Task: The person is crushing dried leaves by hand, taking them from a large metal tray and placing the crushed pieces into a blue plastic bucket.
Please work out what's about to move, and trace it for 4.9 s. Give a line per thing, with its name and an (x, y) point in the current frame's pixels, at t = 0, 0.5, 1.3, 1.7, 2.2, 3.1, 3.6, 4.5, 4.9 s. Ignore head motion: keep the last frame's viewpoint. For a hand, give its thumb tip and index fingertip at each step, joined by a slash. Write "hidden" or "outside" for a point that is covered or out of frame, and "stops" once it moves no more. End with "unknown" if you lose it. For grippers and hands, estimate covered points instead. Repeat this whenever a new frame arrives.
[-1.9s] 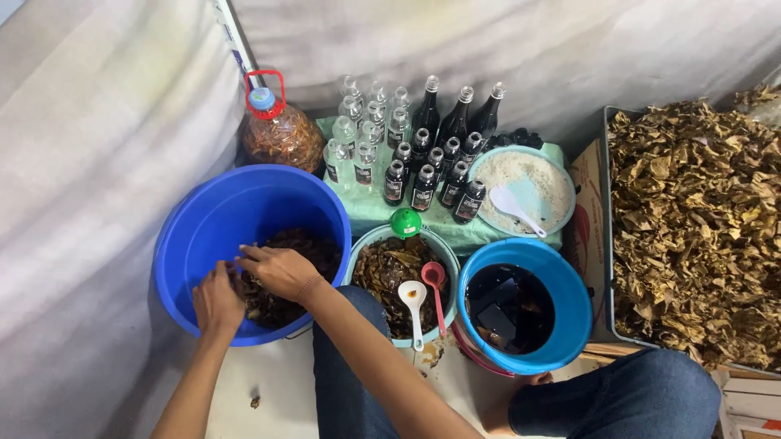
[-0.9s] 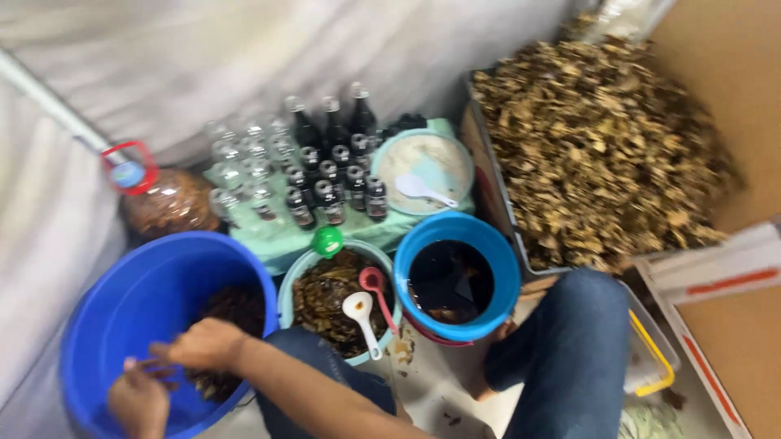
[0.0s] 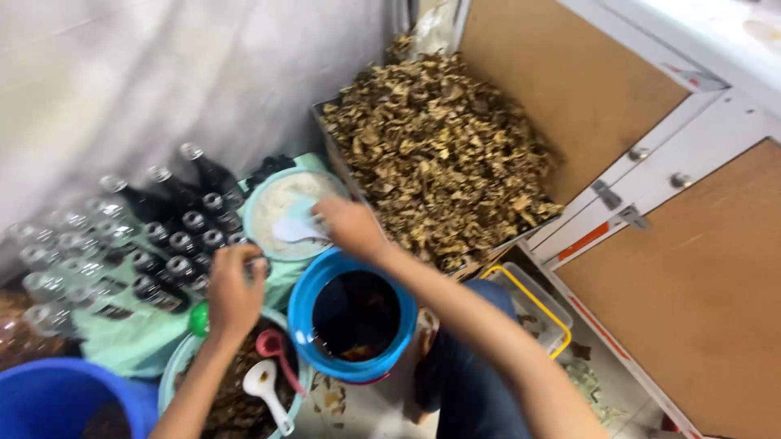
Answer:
handful of dried leaves: hidden hidden hidden hidden (449, 136) (453, 135) (459, 125) (180, 263) outside
left hand: (259, 265)/(257, 255) (439, 143)/(429, 100) (427, 153)/(430, 125) (432, 153)/(432, 120) (432, 167)/(437, 137) (441, 162)/(450, 123) (448, 127)/(451, 115) (190, 262)/(150, 240) outside
right hand: (320, 220)/(317, 212) (454, 143)/(455, 94) (447, 146)/(448, 104) (456, 133)/(450, 127) (462, 145)/(455, 131) (466, 137)/(458, 135) (470, 122)/(467, 123) (182, 252)/(174, 252) outside

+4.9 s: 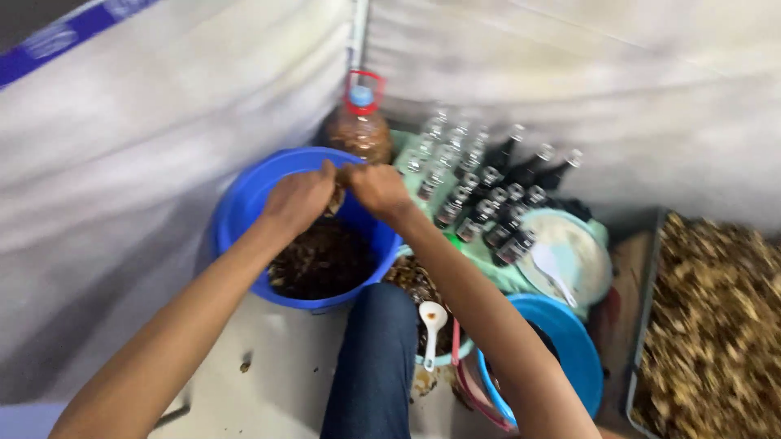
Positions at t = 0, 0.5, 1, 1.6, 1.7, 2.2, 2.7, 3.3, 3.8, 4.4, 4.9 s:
handful of dried leaves: (337, 193) (327, 185) (322, 189) (319, 184) (316, 185) (308, 168) (315, 176) (324, 196) hidden hidden hidden
left hand: (319, 187)/(324, 163) (331, 185)/(312, 171) (310, 193)/(309, 183) (302, 189)/(299, 174) (295, 189)/(294, 172) (305, 184)/(296, 171) (302, 190)/(289, 204) (305, 190)/(302, 195) (295, 201)/(286, 168) (401, 186)/(413, 159) (597, 324)/(606, 313)
right hand: (353, 180)/(355, 183) (341, 179)/(339, 174) (347, 184)/(332, 167) (335, 184)/(332, 174) (339, 182)/(333, 172) (320, 186)/(316, 163) (333, 182)/(343, 182) (343, 186)/(342, 182) (331, 196)/(316, 164) (411, 173)/(386, 188) (699, 355)/(710, 351)

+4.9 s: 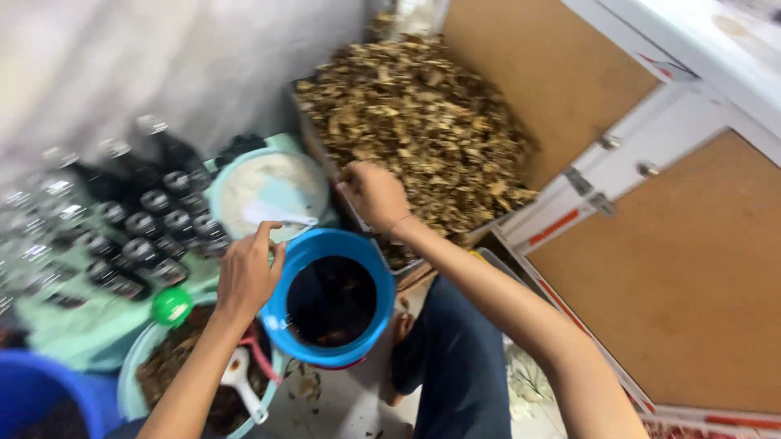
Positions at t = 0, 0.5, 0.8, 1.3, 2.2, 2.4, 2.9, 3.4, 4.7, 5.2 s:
handful of dried leaves: hidden hidden hidden hidden (446, 148) (450, 137) (383, 117) (3, 325) outside outside
left hand: (282, 245)/(279, 230) (427, 194)/(416, 166) (446, 178)/(449, 146) (424, 176)/(422, 164) (432, 153)/(435, 140) (433, 144)/(440, 125) (361, 129)/(373, 99) outside outside outside
right hand: (343, 190)/(345, 181) (468, 158)/(491, 133) (440, 172)/(459, 138) (449, 161)/(448, 152) (463, 142)/(456, 137) (465, 131)/(460, 129) (385, 117)/(392, 111) outside/(4, 316) outside outside

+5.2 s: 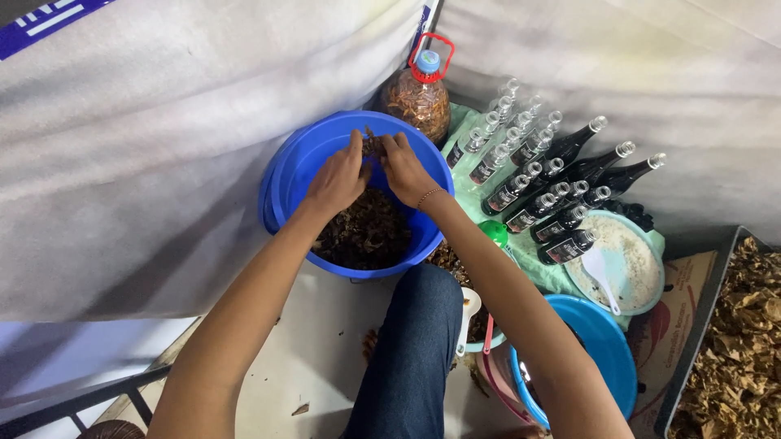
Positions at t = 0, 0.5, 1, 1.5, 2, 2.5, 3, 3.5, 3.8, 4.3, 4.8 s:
handful of dried leaves: (372, 146) (381, 170) (379, 170) (376, 183) (386, 171) hidden hidden hidden hidden hidden hidden
left hand: (365, 170)/(360, 134) (375, 162)/(357, 185) (365, 167)/(365, 149) (364, 169)/(363, 144) (357, 173)/(374, 138) (370, 136)/(363, 121) (398, 131)/(384, 96) (356, 136)/(361, 106) (351, 165)/(341, 146) (428, 240)/(434, 225) outside
right hand: (389, 158)/(381, 145) (391, 160)/(401, 169) (395, 163)/(395, 165) (395, 158)/(401, 169) (401, 148)/(395, 143) (381, 136)/(387, 127) (380, 138)/(378, 141) (362, 137)/(379, 133) (385, 153)/(370, 138) (536, 274)/(553, 236) outside

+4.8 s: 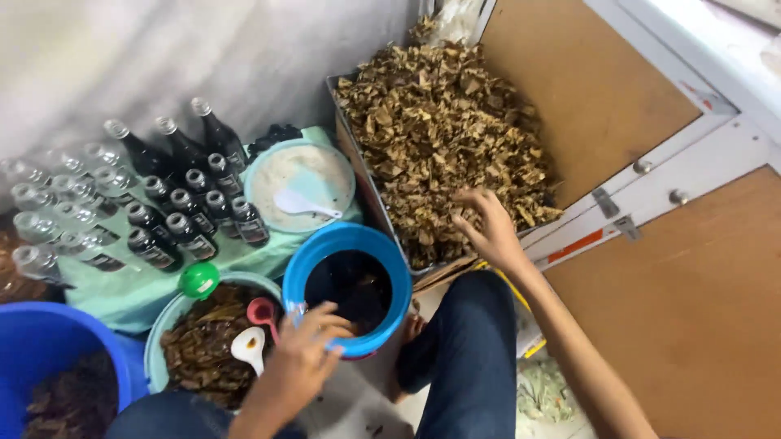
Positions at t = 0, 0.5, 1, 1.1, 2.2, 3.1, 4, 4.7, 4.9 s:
handful of dried leaves: hidden hidden hidden hidden hidden (436, 144) (446, 135) (421, 137) (324, 181)
left hand: (341, 350)/(345, 337) (424, 255)/(421, 232) (425, 224)/(427, 190) (428, 211)/(425, 182) (419, 150)/(436, 135) (421, 147)/(429, 136) (431, 149)/(430, 146) (407, 135)/(391, 151) (309, 180)/(299, 186)
right hand: (455, 217)/(456, 199) (460, 215)/(464, 197) (448, 155)/(462, 138) (444, 153)/(463, 130) (443, 156)/(450, 138) (442, 153)/(441, 137) (461, 120)/(454, 118) (452, 115)/(440, 127) (337, 166)/(337, 180)

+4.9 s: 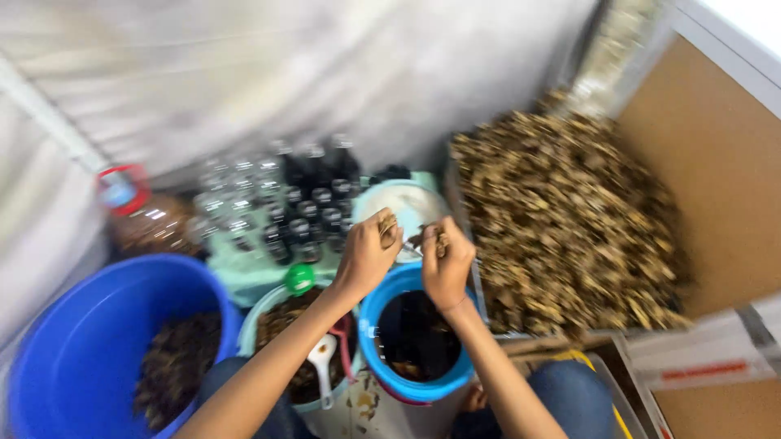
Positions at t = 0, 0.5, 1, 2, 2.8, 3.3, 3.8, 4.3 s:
handful of dried leaves: (412, 237) (80, 391) (64, 407) (64, 380) hidden hidden hidden hidden
left hand: (400, 231)/(390, 235) (77, 392)/(83, 399) (25, 435)/(32, 413) (37, 400)/(20, 380) outside/(22, 330) (170, 349)/(173, 334) (391, 326)/(399, 308) (527, 327)/(531, 282)
right hand: (428, 226)/(425, 239) (83, 378)/(93, 374) (79, 405)/(83, 380) (89, 375)/(68, 351) outside/(10, 356) (338, 274)/(330, 261) (672, 292)/(691, 289) (579, 311)/(634, 273)

